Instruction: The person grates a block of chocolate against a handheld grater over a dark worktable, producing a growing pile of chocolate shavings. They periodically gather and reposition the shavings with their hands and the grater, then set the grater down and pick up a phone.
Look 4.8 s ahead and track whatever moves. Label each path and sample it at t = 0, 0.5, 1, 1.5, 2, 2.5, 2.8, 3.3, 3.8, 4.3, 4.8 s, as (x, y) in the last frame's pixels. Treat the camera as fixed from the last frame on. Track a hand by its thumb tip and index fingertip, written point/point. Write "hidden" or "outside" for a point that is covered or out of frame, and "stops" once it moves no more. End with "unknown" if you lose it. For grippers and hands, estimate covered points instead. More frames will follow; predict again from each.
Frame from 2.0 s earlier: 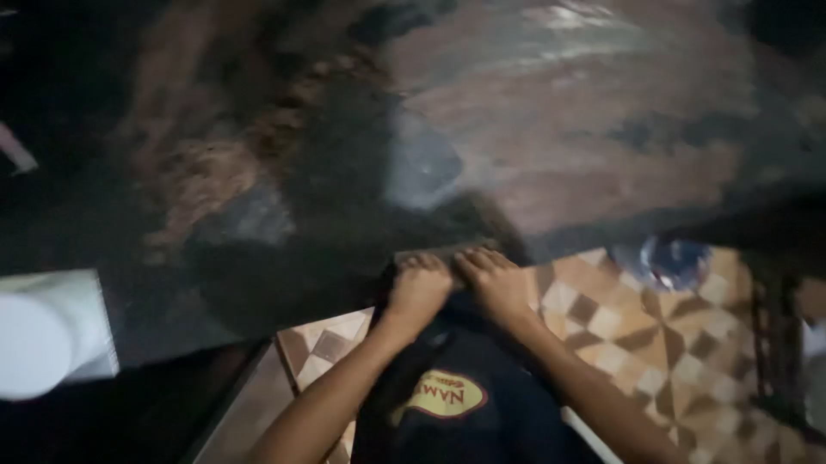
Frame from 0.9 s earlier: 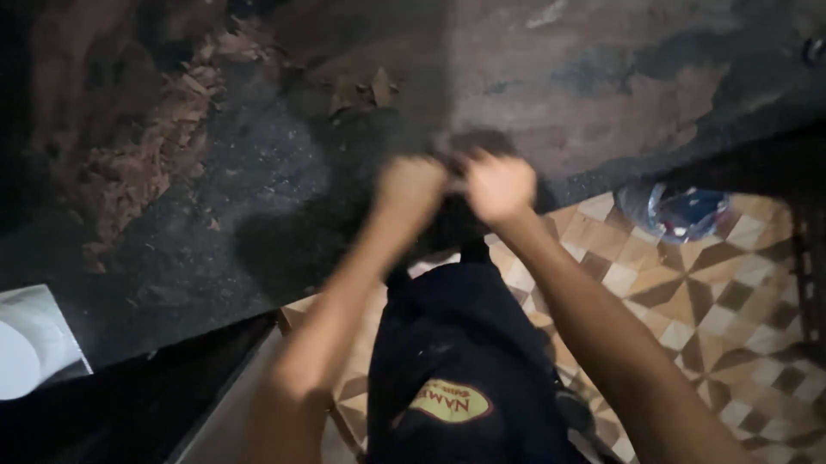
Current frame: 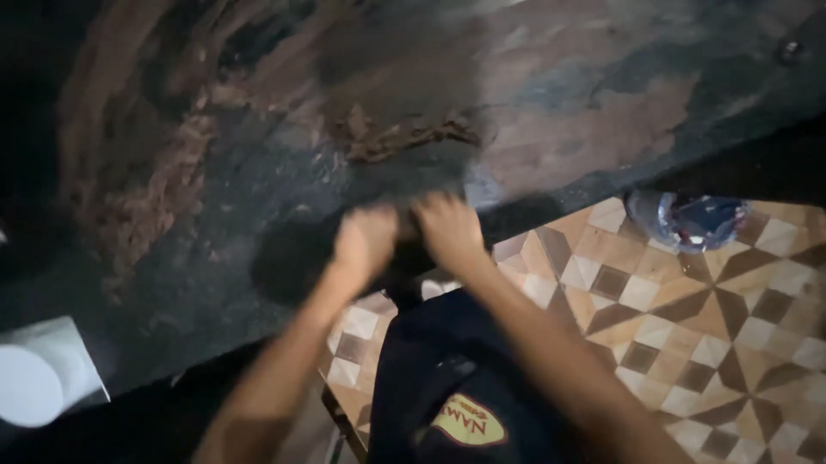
metal bench scraper: (405, 217) (408, 135) (515, 156) (558, 221) (495, 170) (632, 146) (517, 156) (498, 140) (435, 187) (395, 167) (405, 201)
left hand: (384, 228)/(384, 221) (387, 160)/(383, 161) (487, 167)/(482, 163) (532, 238)/(526, 227) (480, 188)/(477, 188) (626, 176)/(612, 178) (516, 170)/(502, 175) (512, 159)/(486, 172) (448, 201)/(428, 212) (413, 175)/(387, 188) (403, 216)/(400, 227)
right hand: (426, 218)/(420, 202) (426, 142)/(428, 136) (522, 167)/(520, 150) (581, 238)/(574, 218) (524, 165)/(527, 165) (649, 162)/(648, 137) (532, 154)/(524, 151) (507, 158)/(493, 132) (444, 196)/(437, 178) (405, 169)/(389, 156) (418, 199)/(408, 192)

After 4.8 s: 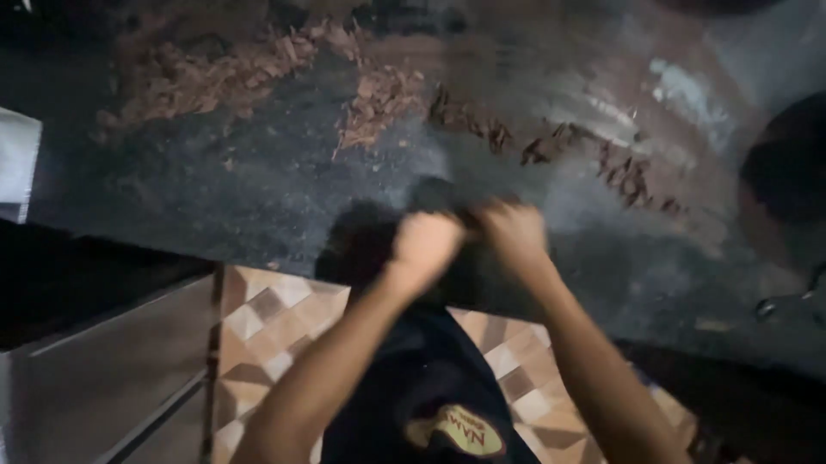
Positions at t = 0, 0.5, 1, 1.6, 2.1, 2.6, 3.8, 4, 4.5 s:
metal bench scraper: (467, 219) (484, 134) (537, 220) (476, 166) (570, 251) (496, 164) (512, 231) (486, 243) (612, 236)
left hand: (457, 231)/(444, 238) (489, 156)/(458, 154) (534, 234)/(527, 234) (458, 182)/(455, 187) (557, 258)/(551, 243) (474, 190)/(473, 197) (500, 250)/(497, 256) (474, 267)/(471, 265) (622, 256)/(582, 255)
right hand: (483, 225)/(475, 213) (487, 147)/(487, 122) (552, 226)/(533, 205) (487, 179)/(492, 175) (583, 261)/(578, 242) (513, 170)/(506, 163) (526, 241)/(529, 227) (507, 244)/(509, 243) (624, 243)/(620, 226)

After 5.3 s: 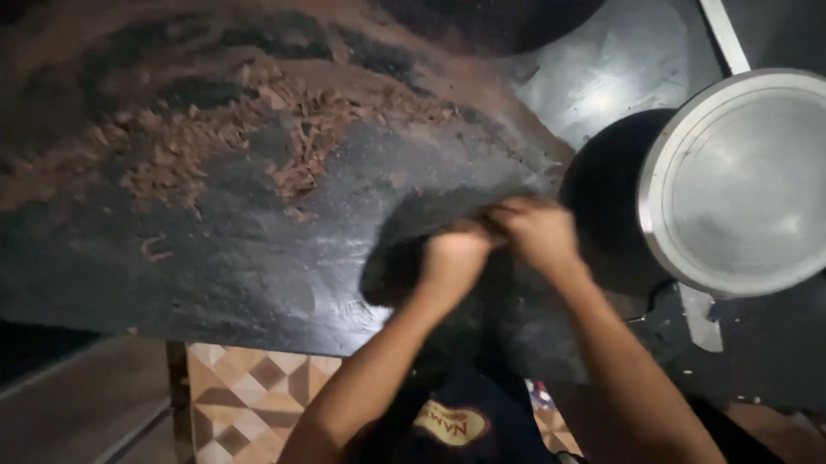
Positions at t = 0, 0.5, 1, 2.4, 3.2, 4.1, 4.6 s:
metal bench scraper: (488, 224) (466, 111) (387, 198) (475, 397) (578, 419) (501, 240) (432, 296)
left hand: (492, 239)/(475, 243) (454, 144)/(451, 151) (374, 223)/(373, 218) (458, 399)/(467, 381) (562, 438)/(566, 414) (503, 290)/(487, 271) (435, 318)/(430, 296)
right hand: (505, 226)/(492, 212) (475, 110)/(472, 105) (408, 197)/(408, 197) (495, 435)/(509, 404) (598, 425)/(624, 432) (498, 230)/(538, 212) (440, 292)/(470, 241)

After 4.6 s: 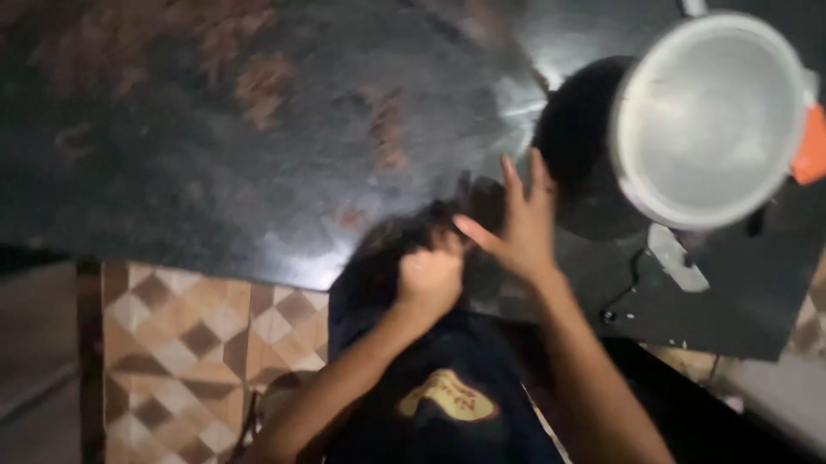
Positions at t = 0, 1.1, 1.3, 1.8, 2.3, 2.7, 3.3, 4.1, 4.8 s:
metal bench scraper: (445, 232) (484, 227) (535, 217) (328, 139) (529, 205) (643, 160) outside outside (370, 25)
pile of chocolate shavings: (168, 39) (168, 39) (168, 39) (229, 97) (277, 48) (277, 48) (277, 48) (277, 48) (301, 48)
left hand: (447, 259)/(442, 232) (489, 243)/(479, 230) (546, 245)/(539, 237) (333, 169)/(329, 166) (511, 224)/(513, 201) (628, 191)/(623, 185) outside outside (401, 80)/(383, 72)
right hand: (460, 221)/(507, 157) (500, 240)/(482, 221) (551, 219)/(534, 200) (353, 135)/(333, 129) (533, 226)/(533, 203) (652, 175)/(661, 144) outside outside (376, 4)/outside

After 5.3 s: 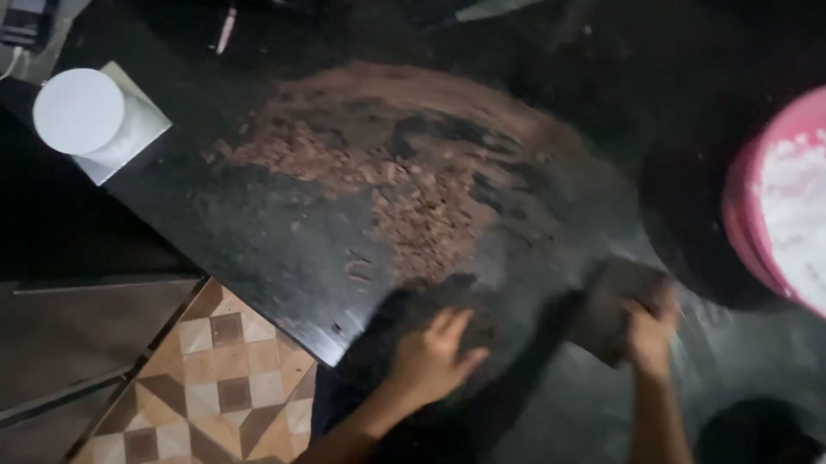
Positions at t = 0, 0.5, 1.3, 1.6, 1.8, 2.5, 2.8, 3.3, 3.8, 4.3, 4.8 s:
metal bench scraper: (617, 309) (548, 172) (364, 236) (467, 274) (491, 307) (520, 420) (474, 316) (508, 279) (412, 308) (496, 297) (500, 297)
pile of chocolate shavings: (413, 213) (413, 213) (415, 294) (376, 323) (376, 323) (376, 323) (368, 324) (365, 340) (349, 346) (355, 339) (355, 339)
left hand: (483, 353)/(465, 312) (228, 174)/(215, 154) (329, 233)/(341, 202) (298, 263)/(317, 232) (307, 282)/(324, 243) (362, 282)/(379, 244) (330, 307)/(357, 281) (307, 314)/(325, 295) (299, 320)/(310, 300) (226, 252)/(219, 219) (230, 232)/(222, 193)
right hand: (621, 298)/(651, 276) (541, 185)/(572, 154) (369, 254)/(374, 218) (456, 281)/(484, 261) (479, 311)/(505, 295) (515, 411)/(540, 410) (465, 334)/(489, 337) (498, 271)/(535, 249) (404, 317)/(421, 296) (490, 287)/(506, 277) (496, 288)/(519, 272)

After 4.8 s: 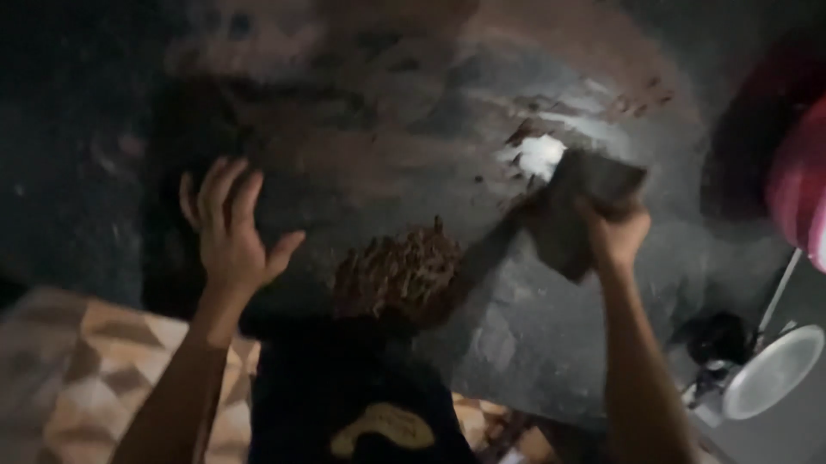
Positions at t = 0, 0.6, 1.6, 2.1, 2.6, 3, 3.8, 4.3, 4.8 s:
metal bench scraper: (583, 209) (545, 151) (736, 99) (747, 58) (674, 13) outside (690, 36) (583, 28) outside
left hand: (283, 223)/(243, 169) (301, 224)/(258, 167) (336, 163)/(288, 103) (342, 152)/(289, 101) (343, 149)/(289, 107) (350, 138)/(292, 79) (368, 167)/(304, 111) (385, 179)/(326, 139) (381, 159)/(321, 113)
right hand: (579, 200)/(603, 177) (534, 150)/(556, 131) (745, 64)/(768, 45) (743, 39)/(772, 9) (663, 5)/outside outside (686, 13)/(704, 6) (569, 25)/(581, 15) outside

